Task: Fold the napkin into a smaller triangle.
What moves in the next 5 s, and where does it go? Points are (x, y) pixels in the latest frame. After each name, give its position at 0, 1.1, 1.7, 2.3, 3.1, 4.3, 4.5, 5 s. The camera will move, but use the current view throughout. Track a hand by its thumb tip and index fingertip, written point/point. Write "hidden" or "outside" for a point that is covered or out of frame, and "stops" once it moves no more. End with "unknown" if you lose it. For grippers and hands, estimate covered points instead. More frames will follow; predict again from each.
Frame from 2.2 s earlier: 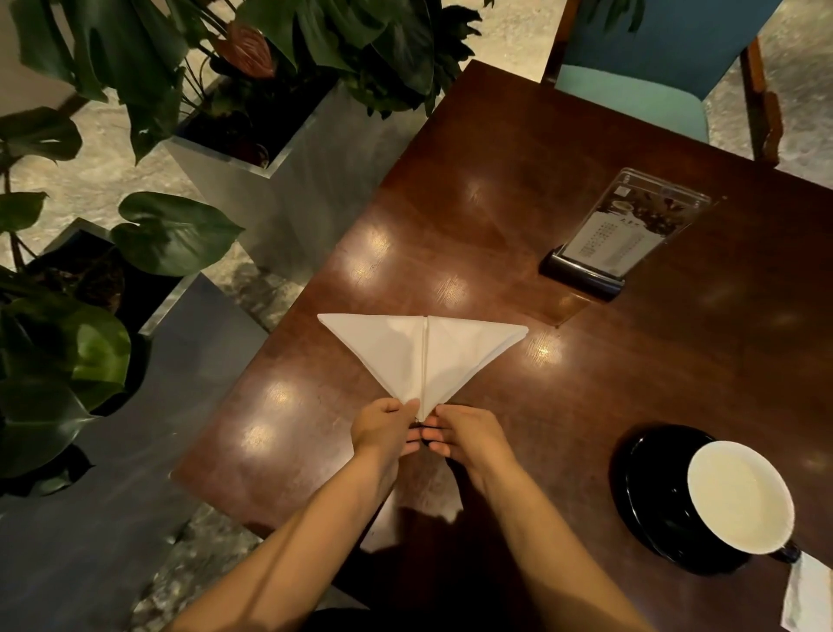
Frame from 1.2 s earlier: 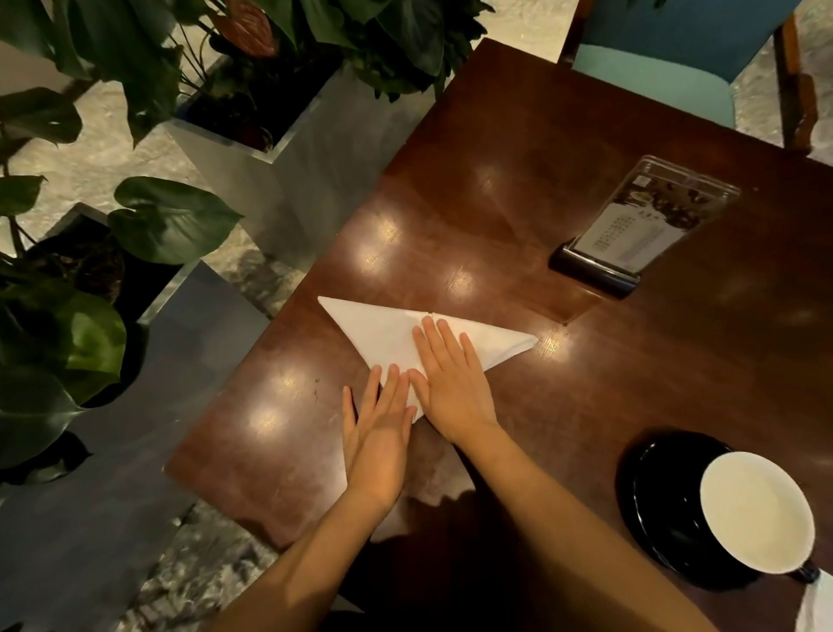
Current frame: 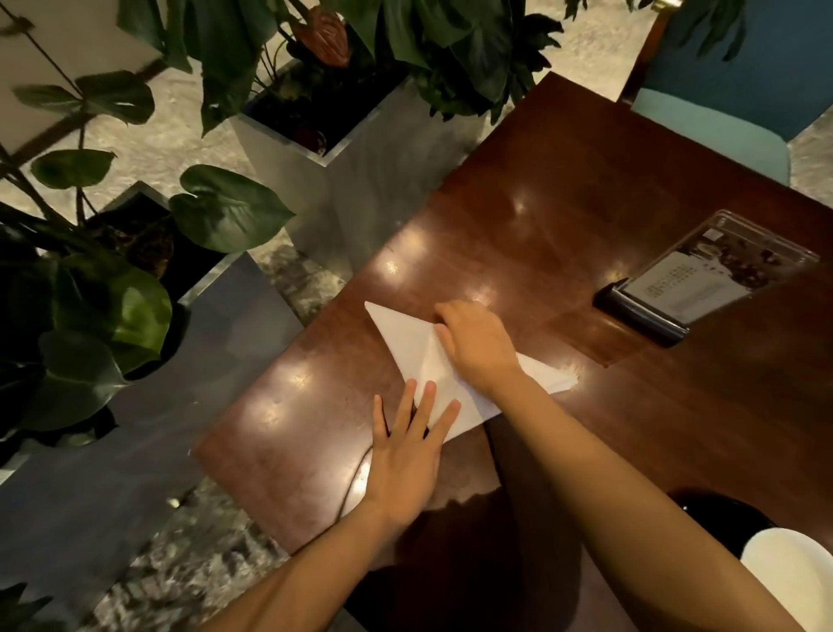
white cloth napkin: (445, 370) (449, 385) (449, 374) (461, 391) (442, 403) (442, 386) (440, 383) (440, 391)
left hand: (428, 450)/(448, 403) (415, 434)/(414, 401) (405, 398)/(404, 398) (400, 402)/(416, 396) (373, 397)/(384, 386) (471, 422)/(492, 390) (456, 427)/(481, 402) (486, 459)/(495, 413)
right hand: (437, 321)/(438, 310) (474, 376)/(471, 373) (468, 357)/(465, 353) (489, 377)/(483, 351) (495, 437)/(497, 436) (498, 449)/(499, 445) (506, 449)/(504, 449) (500, 447)/(507, 425)

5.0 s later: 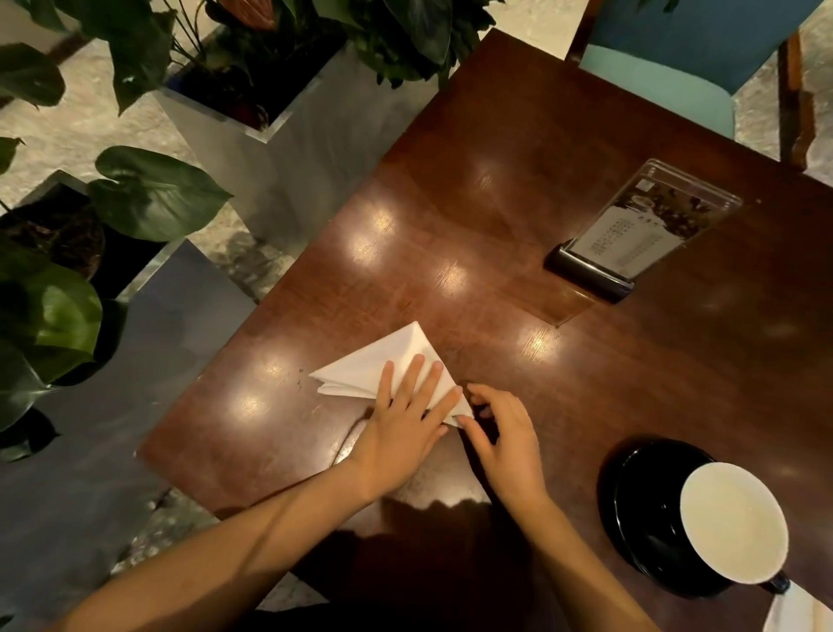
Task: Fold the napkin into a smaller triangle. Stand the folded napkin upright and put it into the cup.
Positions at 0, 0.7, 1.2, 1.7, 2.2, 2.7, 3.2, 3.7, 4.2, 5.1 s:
white cloth napkin: (394, 366) (398, 375) (397, 376) (397, 374) (403, 382) (408, 387) (414, 387) (435, 399) (406, 385) (412, 395)
left hand: (445, 429)/(452, 383) (333, 391)/(336, 364) (333, 388)/(325, 389) (318, 370)/(320, 378) (329, 363)/(331, 354) (329, 407)/(330, 401) (419, 403)/(403, 356) (392, 416)/(387, 364) (385, 415)/(364, 359) (437, 370)/(413, 372)
right hand: (457, 415)/(462, 393) (466, 422)/(464, 419) (466, 422)/(464, 417) (456, 424)/(459, 418) (459, 436)/(459, 431) (479, 424)/(479, 425) (477, 426)/(481, 427) (374, 359)/(382, 319) (445, 397)/(458, 361) (440, 400)/(460, 353)

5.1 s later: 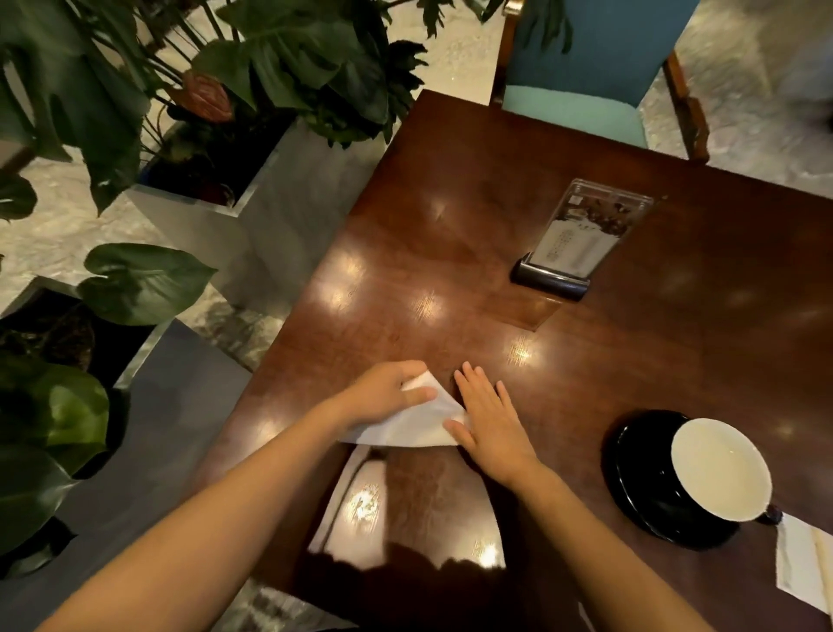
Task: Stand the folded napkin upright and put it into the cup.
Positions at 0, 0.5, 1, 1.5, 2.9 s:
white cloth napkin: (419, 417) (442, 373) (493, 356) (497, 404) (547, 413)
left hand: (437, 389)/(416, 394) (457, 313)/(449, 332) (443, 373)/(437, 399) (441, 409)/(422, 425) (526, 479)/(517, 461)
right hand: (444, 417)/(453, 370) (476, 365)/(482, 404) (530, 357)/(552, 401) (539, 411)/(546, 428) (604, 379)/(589, 377)

